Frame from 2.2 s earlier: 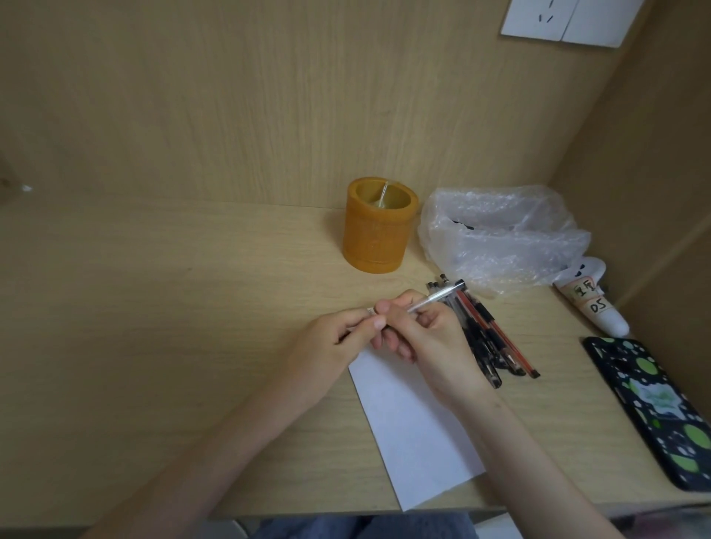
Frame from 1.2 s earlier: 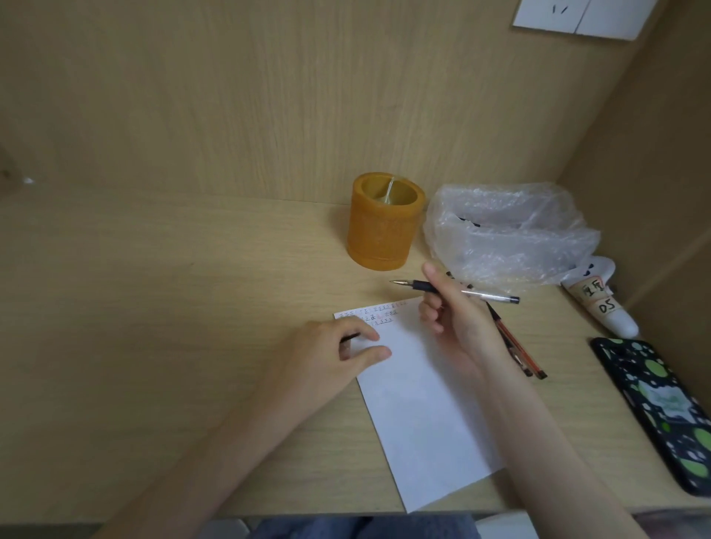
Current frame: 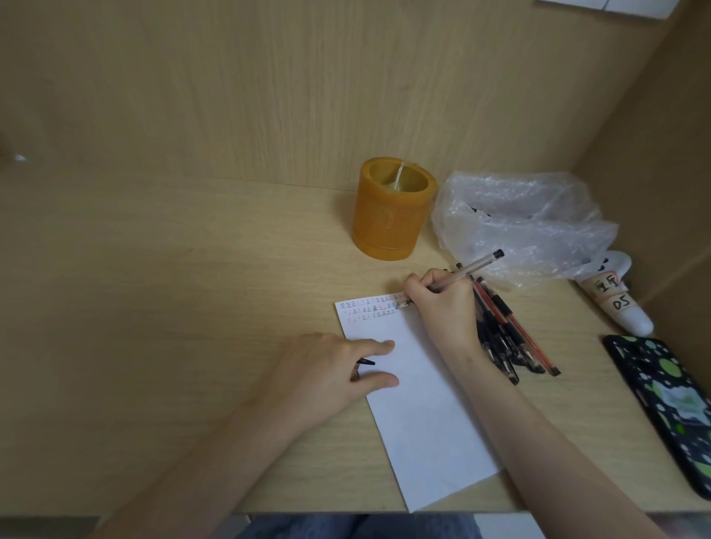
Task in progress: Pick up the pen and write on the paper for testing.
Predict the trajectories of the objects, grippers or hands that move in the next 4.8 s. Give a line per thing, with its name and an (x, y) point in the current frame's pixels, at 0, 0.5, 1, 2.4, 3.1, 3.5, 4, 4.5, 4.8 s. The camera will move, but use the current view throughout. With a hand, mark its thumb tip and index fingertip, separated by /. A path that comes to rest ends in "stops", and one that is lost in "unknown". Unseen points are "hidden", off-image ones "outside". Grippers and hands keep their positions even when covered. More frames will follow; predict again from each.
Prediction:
black gel pen: (451, 279) (451, 278) (450, 278) (473, 273) (444, 291) (428, 297) (437, 312) (441, 310) (479, 300)
black pen cap: (363, 363) (363, 363) (363, 363) (363, 358) (364, 323) (371, 320) (388, 333) (384, 313) hidden
left hand: (406, 372)/(404, 333) (405, 373)/(403, 333) (409, 373)/(406, 331) (403, 375)/(402, 333) (372, 328)/(384, 284) (380, 323)/(377, 346) (396, 334)/(382, 359) (402, 313)/(395, 323) (417, 323)/(410, 280)
right hand: (411, 278)/(416, 302) (411, 278)/(413, 302) (411, 280)/(414, 302) (413, 248)/(416, 270) (397, 283)/(411, 303) (402, 298)/(394, 309) (414, 314)/(406, 328) (471, 316)/(479, 298) (497, 315)/(488, 311)

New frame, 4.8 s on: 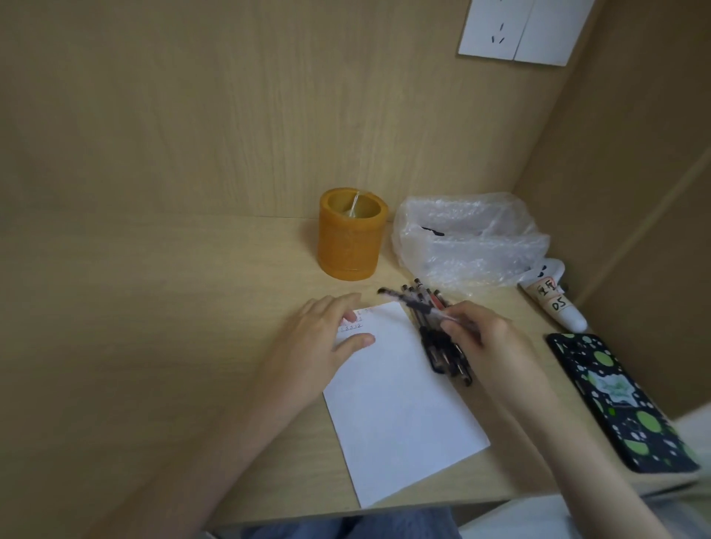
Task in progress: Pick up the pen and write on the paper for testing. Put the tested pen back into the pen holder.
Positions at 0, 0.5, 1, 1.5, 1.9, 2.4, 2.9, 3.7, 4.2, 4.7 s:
black gel pen: (428, 310) (433, 326) (402, 316) (409, 325) (408, 326) (408, 326) (408, 326) hidden hidden hidden
bunch of gel pens: (439, 336) (439, 336) (439, 336) (439, 336) (439, 336) (439, 336) (438, 335) (458, 322) (456, 307) (478, 289)
orange pen holder: (351, 235) (351, 235) (351, 235) (351, 235) (351, 235) (351, 235) (351, 235) (351, 235) (352, 235) (364, 244)
red gel pen: hidden hidden hidden hidden (484, 342) (499, 309) (451, 317) hidden hidden hidden
left hand: (373, 335)/(366, 297) (401, 332)/(407, 295) (409, 326)/(397, 324) (422, 327)/(410, 317) (413, 324)/(408, 315) (400, 318)/(404, 308) (399, 343)/(404, 320) (386, 343)/(390, 312) (370, 244)/(313, 188) (392, 263)/(320, 201)
right hand: (445, 322)/(438, 320) (441, 332)/(428, 322) (462, 321)/(470, 316) (457, 330)/(466, 338) (479, 344)/(479, 332) (482, 286)/(493, 310) (416, 313)/(453, 314) (437, 331)/(445, 319) (434, 320)/(438, 307) (449, 303)/(452, 290)

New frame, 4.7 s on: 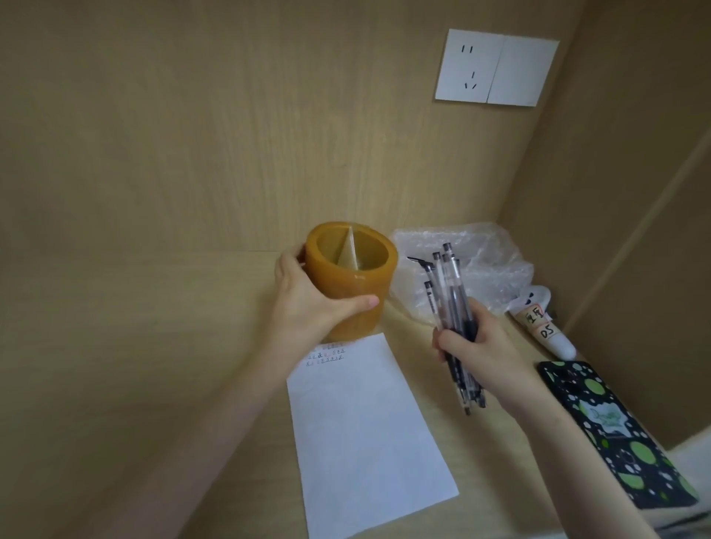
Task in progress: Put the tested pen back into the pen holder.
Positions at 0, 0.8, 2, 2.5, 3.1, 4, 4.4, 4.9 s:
bunch of gel pens: (457, 326) (436, 312) (324, 217) (315, 246) (295, 246) (296, 255) (289, 256) (278, 255)
orange pen holder: (349, 281) (346, 353) stops
red gel pen: hidden hidden hidden (354, 239) (402, 239) (356, 307) stops
red gel pen: hidden hidden hidden (337, 251) (317, 250) (381, 234) (369, 301) (369, 319)
left hand: (376, 300)/(307, 241) (386, 392)/(305, 304) (346, 242)/(353, 229) (347, 258)/(371, 247) (327, 260)/(346, 237) (330, 268)/(339, 245) (324, 269)/(333, 248) (321, 265)/(327, 234)
right hand: (435, 337)/(436, 323) (415, 322)/(415, 305) (400, 147)/(409, 122) (353, 228)/(350, 238) (390, 201)/(384, 221) (391, 202)/(382, 210) (371, 248)/(376, 257) (336, 199)/(336, 227)

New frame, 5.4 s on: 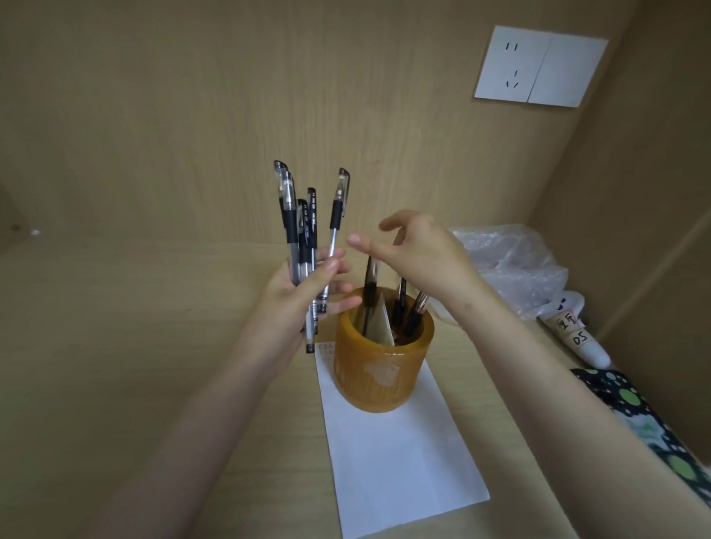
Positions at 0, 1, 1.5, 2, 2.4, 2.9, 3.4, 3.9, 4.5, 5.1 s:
bunch of gel pens: (307, 253) (299, 258) (287, 244) (299, 244) (333, 256) (299, 253) (353, 268) (368, 282) (368, 306) (368, 306)
left hand: (338, 262)/(345, 249) (327, 257)/(336, 255) (318, 253)/(339, 234) (336, 250)/(356, 231) (367, 262)/(391, 272) (339, 270)/(354, 273) (389, 287)/(398, 298) (339, 272)/(336, 232) (369, 285)/(361, 239) (368, 375)/(330, 284)
right hand: (348, 231)/(378, 227) (355, 226)/(375, 217) (385, 195)/(383, 225) (358, 233)/(373, 255) (345, 213)/(345, 235) (363, 215)/(372, 218) (345, 210)/(351, 218) (339, 263)/(369, 250) (383, 268)/(360, 243) (414, 368)/(408, 278)

